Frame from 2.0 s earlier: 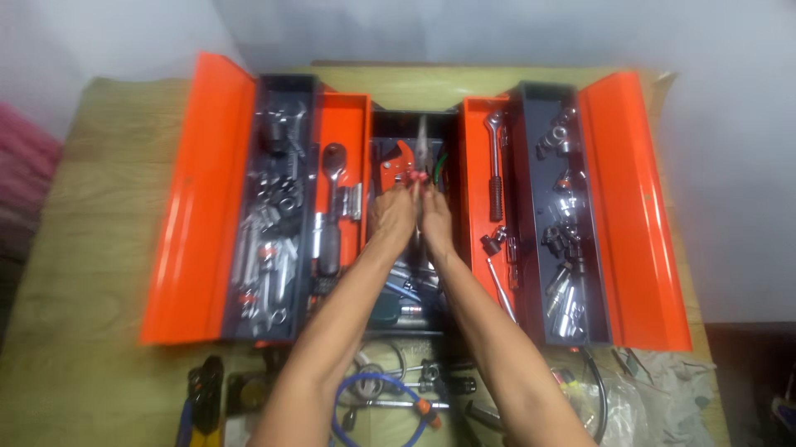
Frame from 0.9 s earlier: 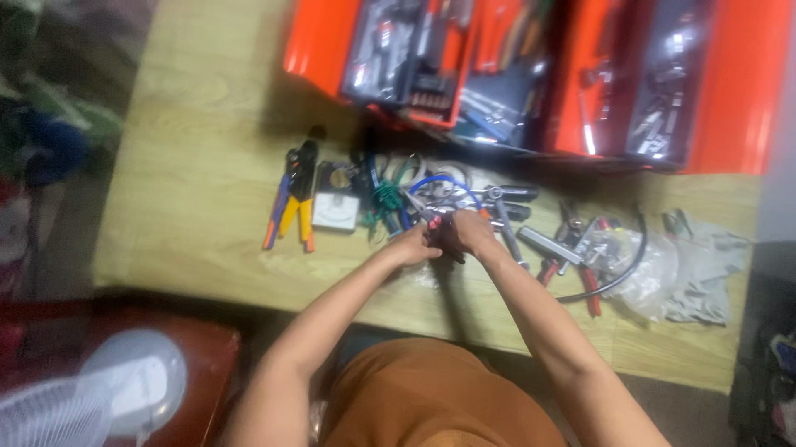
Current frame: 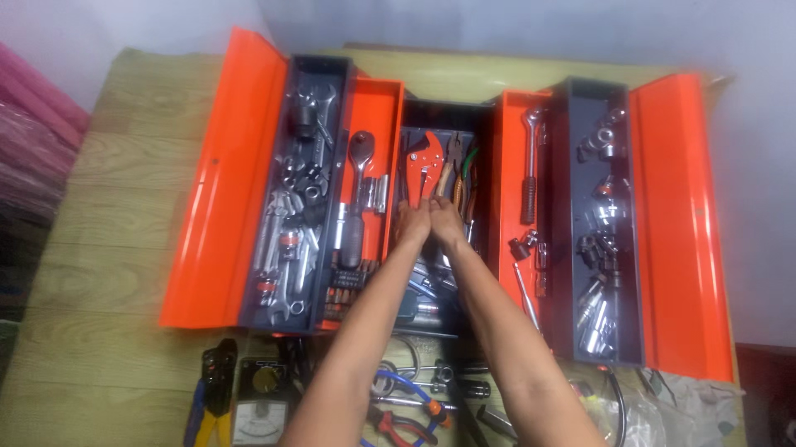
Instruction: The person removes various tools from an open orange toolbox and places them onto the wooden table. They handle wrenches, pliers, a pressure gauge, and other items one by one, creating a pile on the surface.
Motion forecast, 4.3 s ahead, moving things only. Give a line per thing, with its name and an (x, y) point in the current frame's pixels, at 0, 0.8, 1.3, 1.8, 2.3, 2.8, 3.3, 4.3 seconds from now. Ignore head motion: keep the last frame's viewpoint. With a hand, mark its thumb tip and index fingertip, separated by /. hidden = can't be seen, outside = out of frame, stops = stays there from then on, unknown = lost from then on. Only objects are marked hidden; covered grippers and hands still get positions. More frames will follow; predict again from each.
orange-red pipe cutter: (423, 171) (469, 195) (453, 376) (500, 395) (518, 440) stops
left hand: (427, 193)/(403, 196) (455, 250)/(446, 228) outside/(443, 413) outside/(480, 424) (473, 415)/(481, 392) (410, 308)/(411, 276) (408, 302)/(405, 272) (423, 367)/(428, 358)
right hand: (432, 198)/(433, 195) (462, 226)/(467, 217) (441, 416)/(468, 361) (490, 432)/(522, 390) (507, 402)/(511, 382) (441, 322)/(432, 298) (424, 306)/(427, 273) (448, 383)/(450, 361)

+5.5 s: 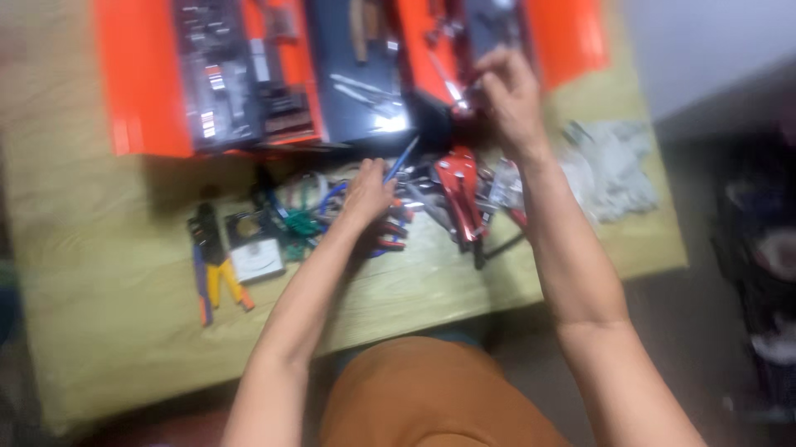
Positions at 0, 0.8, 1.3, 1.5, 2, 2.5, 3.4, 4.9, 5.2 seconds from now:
thin blue-handled tool: (402, 159) (410, 167) (380, 178) hidden hidden hidden hidden hidden hidden
chrome socket with red band: (213, 77) (213, 77) hidden hidden hidden hidden (411, 138) hidden hidden
left hand: (394, 181)/(386, 170) (411, 191)/(400, 190) (380, 201)/(383, 190) (357, 205)/(351, 177) (299, 160)/(301, 145) (193, 112)/(164, 80) (394, 155)/(403, 129) (193, 136)/(183, 119) (208, 136)/(189, 110)
right hand: (485, 79)/(484, 72) (463, 170)/(454, 158) (391, 197)/(389, 174) (409, 190)/(408, 176) (366, 155)/(359, 140) (222, 102)/(202, 79) (421, 154)/(409, 121) (217, 106)/(212, 89) (210, 66)/(193, 38)

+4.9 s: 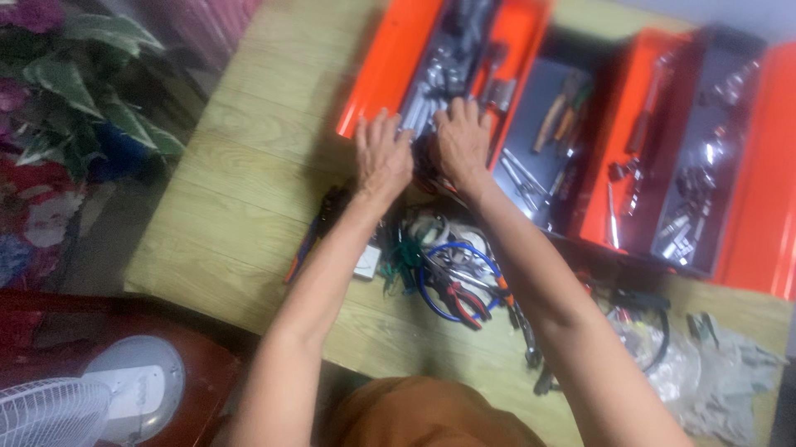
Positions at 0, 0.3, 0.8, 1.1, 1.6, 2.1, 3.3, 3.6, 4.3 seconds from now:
silver combination wrench: hidden hidden hidden hidden hidden hidden (448, 97) (464, 156) (489, 270)
left hand: (406, 147)/(408, 131) (412, 150)/(412, 124) (425, 154)/(420, 104) (501, 221)/(516, 184) (534, 292)/(554, 268) (502, 260)/(520, 247) (425, 150)/(428, 115) (458, 157)/(436, 111) (468, 247)/(471, 234)
right hand: (437, 134)/(442, 121) (445, 101)/(447, 76) (439, 125)/(446, 102) (513, 212)/(529, 191) (555, 280)/(569, 277) (531, 262)/(533, 240) (452, 117)/(461, 125) (488, 181)/(485, 182) (522, 265)/(524, 260)

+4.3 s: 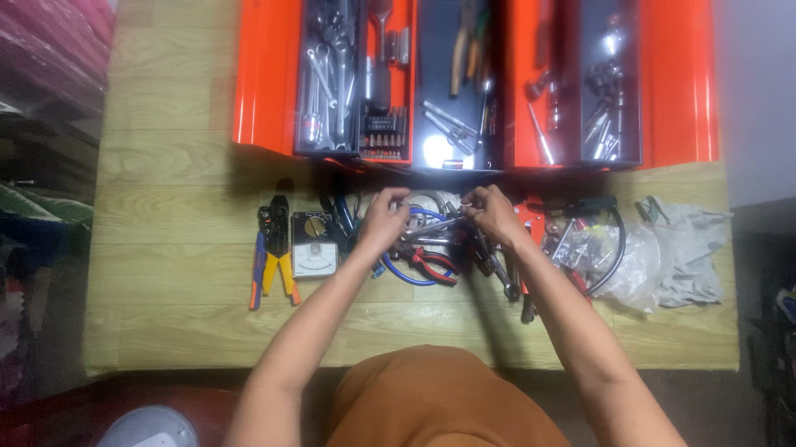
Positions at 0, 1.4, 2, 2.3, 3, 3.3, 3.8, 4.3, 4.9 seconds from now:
long silver combination wrench: hidden (341, 67) (442, 218) (442, 230) (436, 240) (436, 240) (436, 240) (436, 240) hidden
chrome socket extension bar: (540, 133) (540, 133) (540, 133) (540, 133) (527, 116) (537, 118) (503, 148) (464, 182) (458, 221)
left hand: (407, 209)/(406, 195) (340, 96)/(329, 75) (419, 227)/(422, 211) (433, 207)/(438, 200) (499, 127)/(499, 114) (519, 108)/(514, 111) (523, 90)/(526, 81) (456, 173)/(450, 165) (412, 168)/(414, 158)
right hand: (464, 209)/(466, 204) (346, 23)/outside (470, 217)/(472, 216) (484, 201)/(485, 195) (513, 137)/(517, 130) (503, 138)/(507, 130) (520, 119)/(517, 102) (481, 203)/(477, 187) (466, 191)/(454, 175)

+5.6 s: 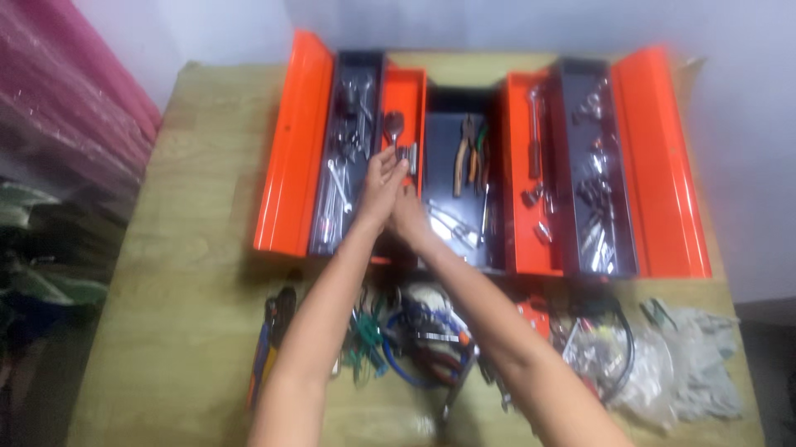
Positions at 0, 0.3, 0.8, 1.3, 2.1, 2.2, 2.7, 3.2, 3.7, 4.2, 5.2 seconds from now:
black-handled ratchet: (393, 155) (394, 156) (414, 203) (472, 297) (459, 297) (465, 294) (482, 319) stops
chrome ratchet with dark grip: (534, 133) (534, 133) (534, 133) (534, 133) (534, 133) (534, 133) (534, 133) (527, 143) (525, 148) (542, 125) (438, 296)
left hand: (403, 164)/(392, 150) (396, 140)/(394, 141) (390, 138)/(392, 157) (424, 257)/(427, 259) (425, 287)/(424, 279) (441, 286)/(439, 276) (512, 220)/(511, 203) (519, 136)/(526, 119) (521, 118)/(522, 111) (543, 80)/(544, 72) (404, 282)/(404, 275)
right hand: (379, 208)/(390, 177) (369, 203)/(395, 162) (418, 254)/(436, 194) (506, 328)/(497, 296) (479, 324)/(480, 314) (480, 325)/(476, 315) (515, 215)/(515, 208) (514, 193)/(519, 180) (512, 195)/(521, 175) (523, 188)/(552, 138) (478, 324)/(468, 294)

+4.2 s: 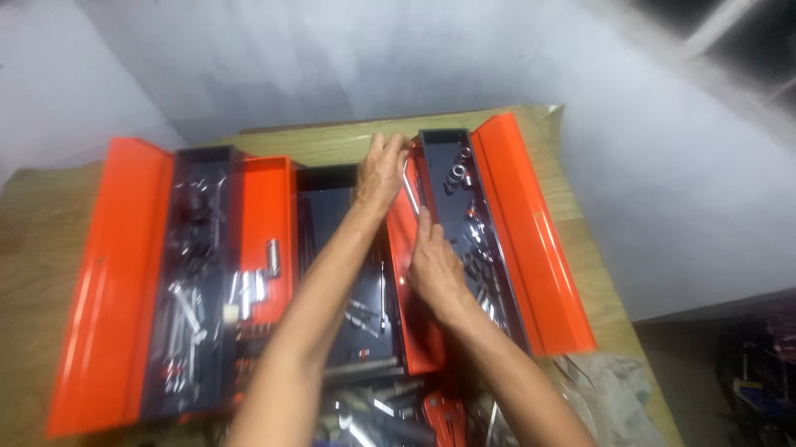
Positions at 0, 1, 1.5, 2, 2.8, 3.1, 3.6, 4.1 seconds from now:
chrome ratchet with dark grip: (413, 199) (344, 396) hidden hidden hidden hidden hidden hidden
dark metal bar handle: hidden hidden hidden hidden (420, 219) (419, 216) (395, 257) (350, 399)
left hand: (408, 150)/(407, 143) (308, 383)/(307, 374) (363, 327)/(364, 311) (417, 218)/(422, 207) (414, 188)/(413, 180) (420, 182)/(405, 164) (361, 201)/(361, 189) (291, 391)/(298, 370)
right hand: (411, 260)/(428, 208) (399, 409)/(382, 378) (395, 351)/(390, 335) (426, 270)/(430, 255) (418, 262)/(416, 237) (409, 251)/(410, 238) (409, 304)/(412, 270) (398, 425)/(396, 400)

